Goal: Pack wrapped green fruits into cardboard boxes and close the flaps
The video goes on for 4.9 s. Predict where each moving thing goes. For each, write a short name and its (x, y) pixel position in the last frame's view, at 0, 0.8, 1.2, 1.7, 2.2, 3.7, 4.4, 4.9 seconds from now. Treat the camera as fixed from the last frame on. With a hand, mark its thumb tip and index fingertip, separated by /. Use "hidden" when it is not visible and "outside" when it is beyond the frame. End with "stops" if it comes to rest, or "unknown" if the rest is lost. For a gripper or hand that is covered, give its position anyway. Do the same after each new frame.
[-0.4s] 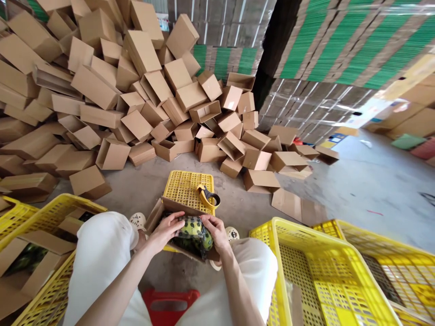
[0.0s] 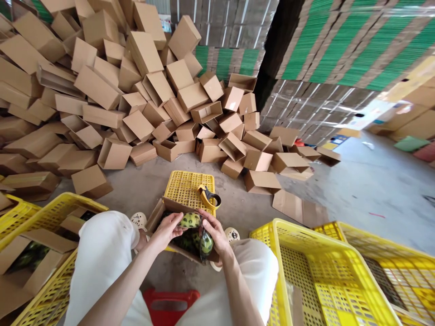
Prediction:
green fruit in clear plastic wrap: (205, 242) (205, 236) (207, 237) (211, 236) (191, 223) (197, 229) (192, 238) (192, 238)
green fruit in clear plastic wrap: (190, 221) (187, 223) (187, 240) hidden hidden (178, 228) (178, 234) (177, 236)
left hand: (186, 214)/(184, 218) (186, 219)/(183, 216) (189, 231)/(195, 225) (196, 246)/(205, 236) unknown
right hand: (204, 220)/(199, 211) (209, 213)/(202, 213) (214, 213)/(209, 211) (215, 214)/(209, 212) (207, 214)/(204, 212) (205, 221)/(202, 218) stops

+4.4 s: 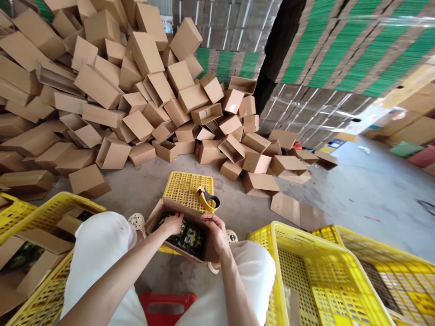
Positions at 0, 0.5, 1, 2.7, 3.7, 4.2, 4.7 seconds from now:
green fruit in clear plastic wrap: (191, 238) (191, 238) (191, 238) (191, 238) (189, 226) (193, 234) (195, 232)
left hand: (178, 229)/(182, 218) (177, 231)/(182, 220) (185, 228)/(184, 223) (173, 231)/(172, 215) (191, 243)/(195, 250) (167, 221)/(174, 215) (168, 233)/(172, 222)
right hand: (206, 221)/(203, 217) (203, 222)/(201, 218) (203, 223)/(200, 218) (199, 220)/(197, 222) (197, 223)/(189, 223) (202, 222)/(196, 221) (204, 220)/(199, 220)

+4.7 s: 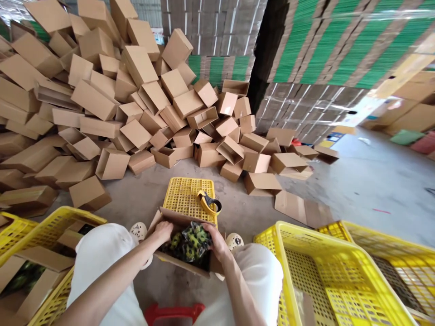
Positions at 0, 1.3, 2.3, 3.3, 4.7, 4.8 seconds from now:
green fruit in clear plastic wrap: (196, 240) (197, 240) (199, 235) (195, 253) (195, 251) (194, 249)
green fruit in clear plastic wrap: (176, 242) hidden (168, 234) (184, 239) hidden hidden
left hand: (169, 242)/(173, 230) (178, 248)/(183, 237) (160, 232)/(168, 219) (189, 230)/(187, 221) unknown

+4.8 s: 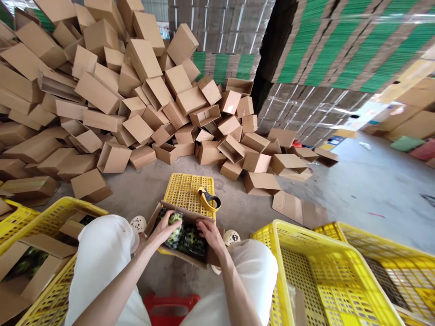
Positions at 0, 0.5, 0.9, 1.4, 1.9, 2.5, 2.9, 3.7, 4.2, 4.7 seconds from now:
green fruit in clear plastic wrap: hidden (173, 231) (174, 228) (175, 224) (182, 224) (189, 228) (192, 221) (181, 233) (188, 241) (190, 226)
green fruit in clear plastic wrap: hidden hidden hidden hidden (172, 235) (195, 242) (195, 240) (202, 249) stops
right hand: (198, 222)/(195, 221) (197, 237)/(189, 232) (205, 232)/(196, 224) (203, 232)/(195, 221) (197, 243)/(184, 233) (200, 228)/(197, 216) (200, 225)/(200, 213) (211, 211)/(199, 216) (211, 211)/(198, 216) (194, 229)/(190, 222)

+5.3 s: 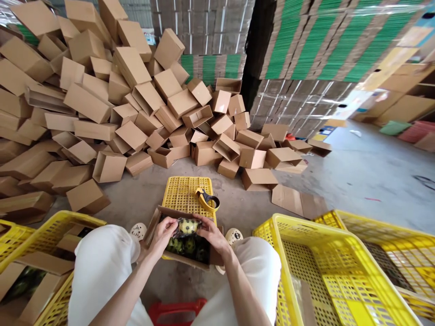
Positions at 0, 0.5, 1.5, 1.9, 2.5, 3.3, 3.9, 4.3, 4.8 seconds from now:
green fruit in clear plastic wrap: (188, 226) (183, 229) (181, 225) (191, 229) (187, 227) (187, 232) (186, 238) (186, 236) (185, 240)
left hand: (180, 222)/(177, 223) (174, 219)/(174, 219) (175, 220)/(173, 219) (181, 225)/(179, 222) (184, 232)/(184, 218) (185, 225)/(188, 226) (183, 229)/(186, 225) (186, 227)/(181, 228) (190, 228)/(189, 230)
right hand: (195, 232)/(192, 216) (196, 223)/(192, 219) (200, 239)/(194, 236) (200, 219)/(196, 219) (198, 219)/(196, 211) (192, 226)/(192, 219) (193, 228)/(196, 227) (193, 227)/(192, 223) (201, 217)/(194, 218)

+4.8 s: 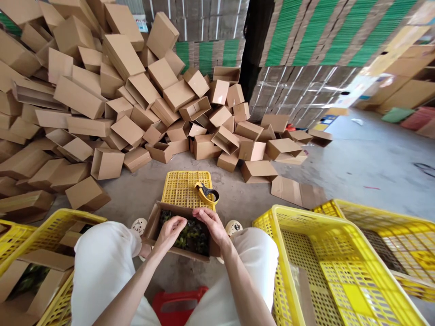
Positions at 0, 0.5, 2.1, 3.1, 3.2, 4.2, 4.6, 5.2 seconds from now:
green fruit in clear plastic wrap: (184, 235) (184, 235) (188, 223) (189, 228) (190, 228) (193, 231) (185, 228) (188, 224)
left hand: (189, 222)/(188, 224) (215, 246)/(211, 248) (180, 211)/(180, 216) (180, 220)/(180, 217) (184, 228)/(187, 227) (187, 238)/(192, 240) (178, 215)/(178, 218) (183, 224)/(182, 213)

